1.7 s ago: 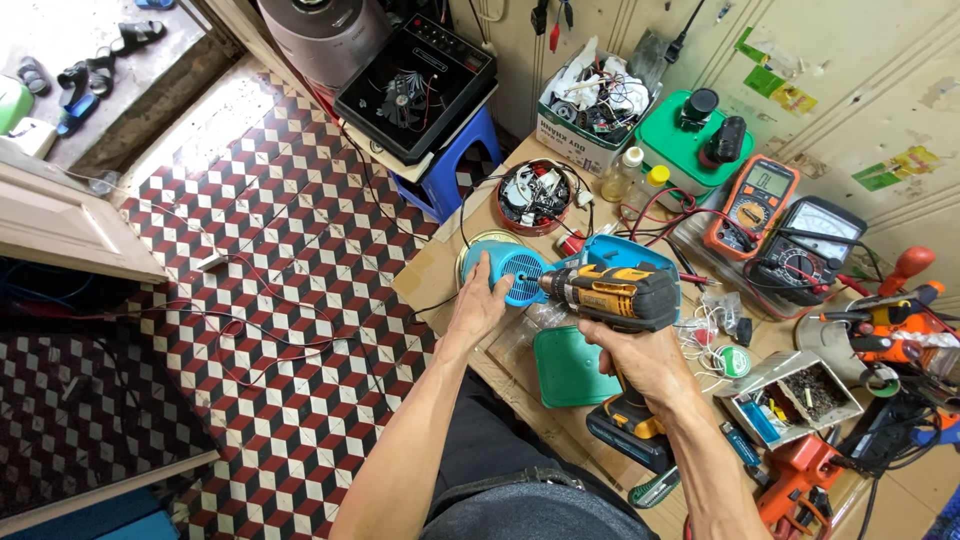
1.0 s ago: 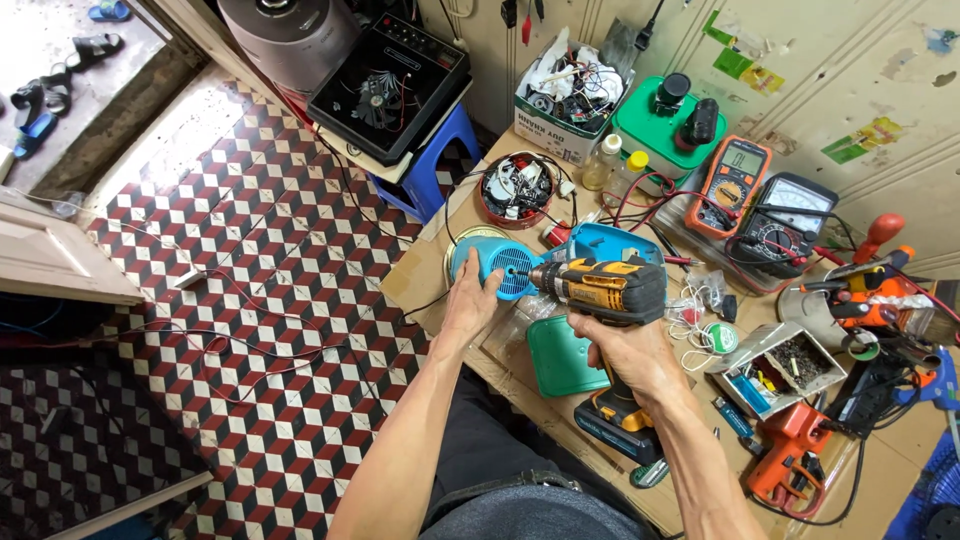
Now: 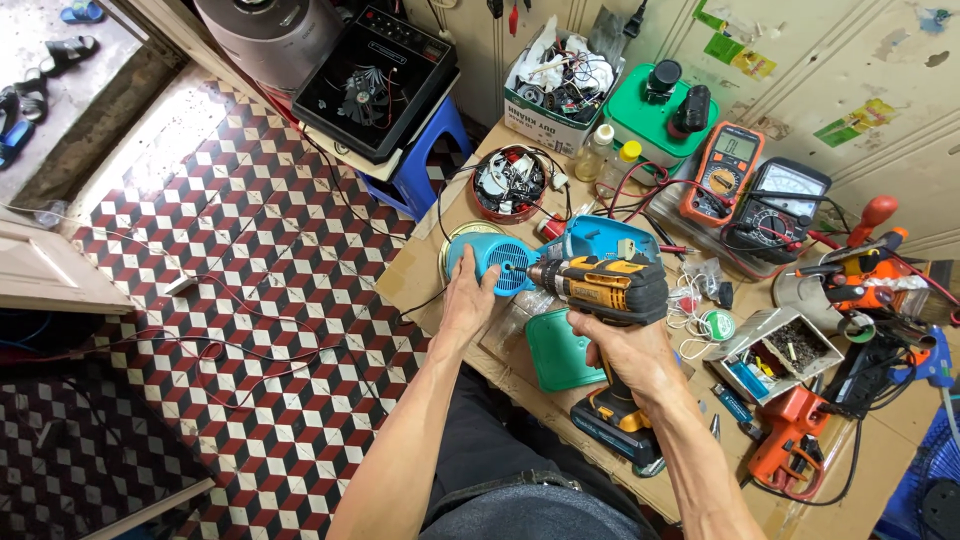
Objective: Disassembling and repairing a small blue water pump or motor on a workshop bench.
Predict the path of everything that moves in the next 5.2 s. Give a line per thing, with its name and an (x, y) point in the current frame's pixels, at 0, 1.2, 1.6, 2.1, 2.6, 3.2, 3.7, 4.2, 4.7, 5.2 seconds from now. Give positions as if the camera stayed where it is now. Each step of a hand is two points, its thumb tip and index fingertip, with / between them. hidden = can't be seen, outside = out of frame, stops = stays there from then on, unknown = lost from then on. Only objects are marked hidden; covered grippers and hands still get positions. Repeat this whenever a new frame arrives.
yellow and black cordless drill: (612, 303) outside outside (812, 527) (790, 490) stops
blue vented motor cover: (492, 261) (514, 265) (510, 271) (521, 276) (504, 267) (511, 270) (531, 287) (616, 338) (623, 324) (611, 310)
motor with blue stand and base: (561, 249) (577, 263) (572, 269) (587, 268) (567, 254) (560, 253) (553, 255) (528, 271) (521, 270) (522, 263)
left hand: (496, 268)/(462, 246) (516, 273)/(487, 246) (511, 282)/(494, 252) (523, 289)/(492, 261) (509, 282)/(477, 257) (471, 224)/(483, 252) (474, 228)/(484, 262) (477, 231)/(475, 269) stops
right hand: (571, 321)/(577, 316) outside outside/(827, 532) (769, 493)/(777, 503) (528, 266)/(544, 269) (516, 246)/(548, 274) (553, 276)/(592, 306) (652, 343)/(656, 351) (614, 310)/(699, 316) (593, 302)/(678, 296)

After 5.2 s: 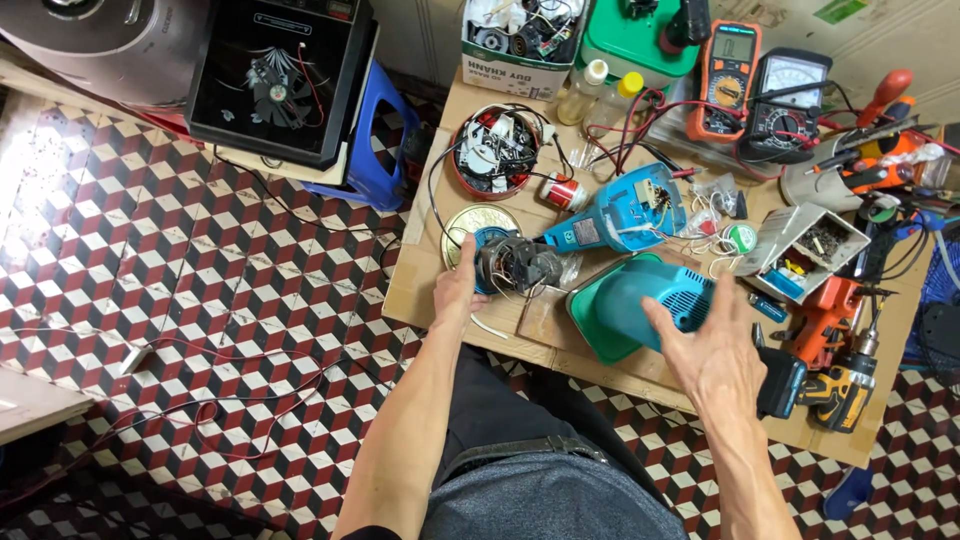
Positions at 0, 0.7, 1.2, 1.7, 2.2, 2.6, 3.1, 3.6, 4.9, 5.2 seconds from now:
motor with blue stand and base: (525, 258) (528, 262) (570, 256) (628, 234) (671, 214) (695, 215) (706, 210) stops
left hand: (469, 236)/(472, 276) (476, 255)/(475, 267) (519, 248)/(505, 272) (579, 213)/(549, 242) (625, 188)/(587, 220) (647, 179)/(602, 209) (661, 175)/(610, 206) (665, 173)/(611, 204) stops
right hand: (646, 312)/(732, 276) (563, 296)/(588, 271) (615, 297)/(628, 277) (679, 274)/(688, 251) (715, 261)/(747, 207) (737, 259)/(769, 209) (741, 252)/(763, 210) (739, 250)/(761, 207) (751, 250)/(774, 206) (739, 255)/(761, 211)

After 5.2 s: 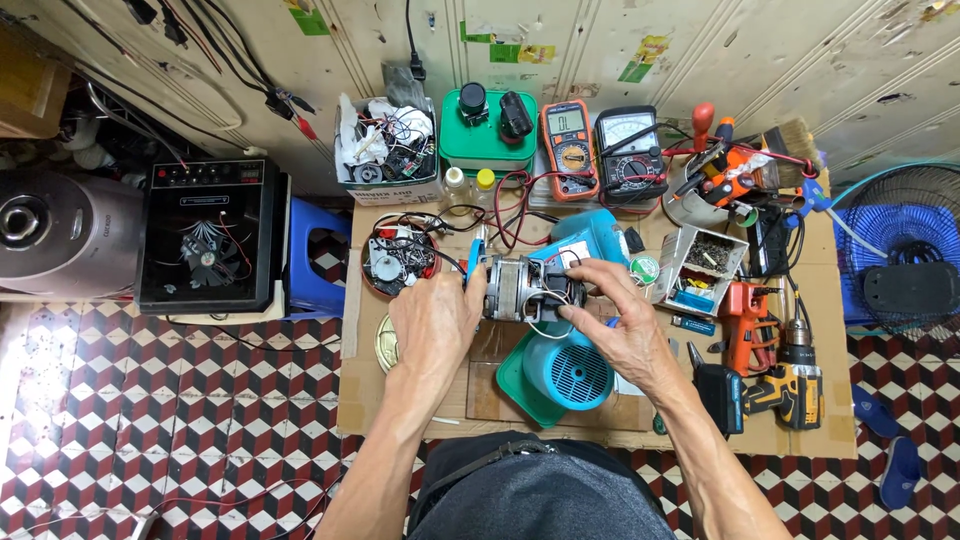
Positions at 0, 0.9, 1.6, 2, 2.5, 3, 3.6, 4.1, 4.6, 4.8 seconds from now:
blue vented motor cover: (569, 368) (569, 368) (569, 368) (530, 374) stops
motor with blue stand and base: (530, 287) (467, 316) (442, 331) (451, 338) stops
left hand: (483, 270)/(457, 304) (414, 317)/(403, 341) (394, 349)/(396, 358) (402, 357)/(402, 360) (429, 367)/(393, 340) (439, 361)/(402, 338) stops
right hand: (565, 316)/(568, 276) (491, 383)/(493, 335) (451, 412)/(440, 370) (522, 372)/(535, 331) stops

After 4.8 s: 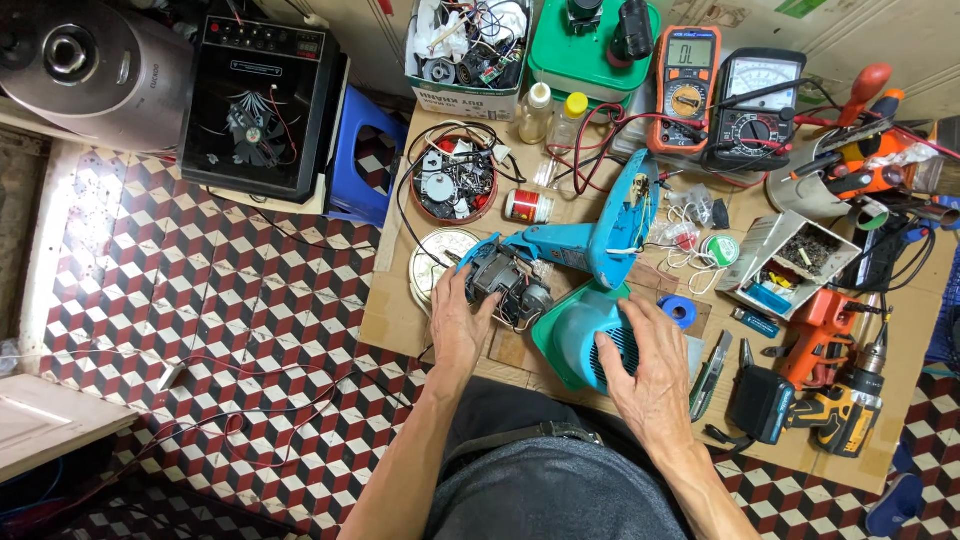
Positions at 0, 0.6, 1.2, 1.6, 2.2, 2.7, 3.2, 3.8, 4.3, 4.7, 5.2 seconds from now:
blue vented motor cover: (597, 343) (615, 343) (626, 349) stops
motor with blue stand and base: (509, 278) (513, 277) (526, 279) (523, 284) (527, 286) (523, 270) (516, 273) (511, 270) stops
left hand: (497, 299)/(465, 266) (452, 307)/(438, 287) (476, 292)/(471, 259) (472, 294)/(474, 264) (468, 287)/(471, 283) (467, 282)/(477, 279) (464, 288)/(476, 284) stops
right hand: (601, 340)/(626, 302) (635, 371)/(663, 340) (546, 435)/(564, 413) (519, 418)/(534, 398) (528, 356)/(545, 333) (528, 325)/(530, 313) (516, 315)/(516, 306) (519, 312)/(513, 311) (525, 303)/(513, 303) (525, 296)/(522, 296) (537, 294)/(532, 299)

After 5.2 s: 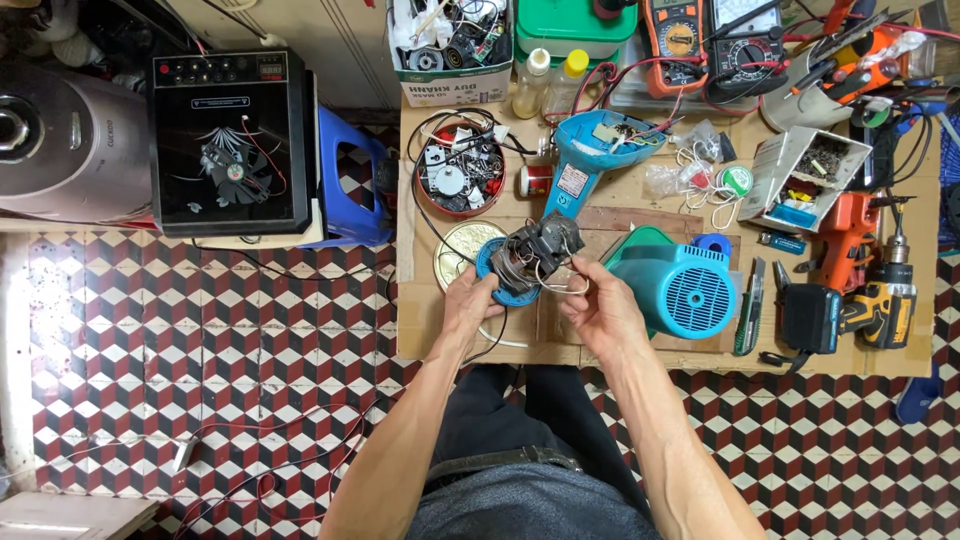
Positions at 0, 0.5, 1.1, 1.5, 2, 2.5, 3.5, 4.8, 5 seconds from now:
left hand: (495, 278)/(501, 267) (500, 277)/(501, 263) (501, 276)/(501, 260) (500, 277)/(502, 261) (491, 274)/(489, 265) (486, 276)/(483, 269) (486, 276)/(483, 266) (485, 281)/(475, 263) (487, 286)/(486, 270)
right hand: (581, 258)/(577, 265) (586, 260)/(579, 268) (592, 259)/(585, 270) (591, 260)/(583, 272) (586, 282)/(571, 286) (560, 299)/(567, 280) (577, 274)/(581, 272) (580, 284)/(577, 284) (581, 295)/(579, 287)

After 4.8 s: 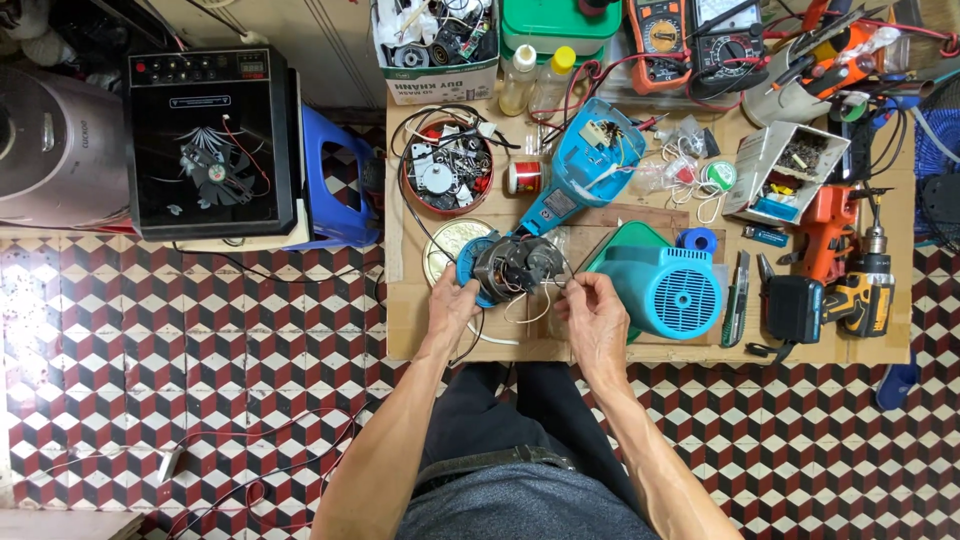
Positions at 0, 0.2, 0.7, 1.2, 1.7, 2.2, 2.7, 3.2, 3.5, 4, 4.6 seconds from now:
blue vented motor cover: (665, 291) (665, 291) (665, 291) (665, 291) (665, 291) (665, 291) (689, 296) (785, 313) (771, 307) stops
motor with blue stand and base: (521, 256) (519, 259) (526, 260) (528, 259) (525, 265) (530, 256) (531, 252) (536, 253) (538, 255) (536, 253) (537, 247)
small green-lidded plastic box: (621, 251) (621, 251) (621, 251) (621, 251) (621, 251) (621, 251) (621, 251) (621, 251) (621, 251) (621, 251) (636, 269)
left hand: (475, 281)/(465, 263) (477, 287)/(475, 271) (484, 288)/(478, 267) (484, 288)/(483, 271) (484, 289)/(479, 269) (486, 288)/(485, 268) (492, 285)/(490, 270) (493, 290)/(491, 275) (497, 291)/(494, 275) (496, 287)/(492, 272) (491, 278)/(484, 265)
right hand: (571, 283)/(568, 283) (573, 294)/(570, 286) (571, 317)/(572, 304) (553, 312)/(553, 307) (550, 315)/(566, 301) (640, 338)/(664, 330) (670, 316)/(782, 283) (766, 320)/(882, 313) (747, 312)/(851, 302) (744, 313)/(854, 301) (639, 322)/(664, 300)

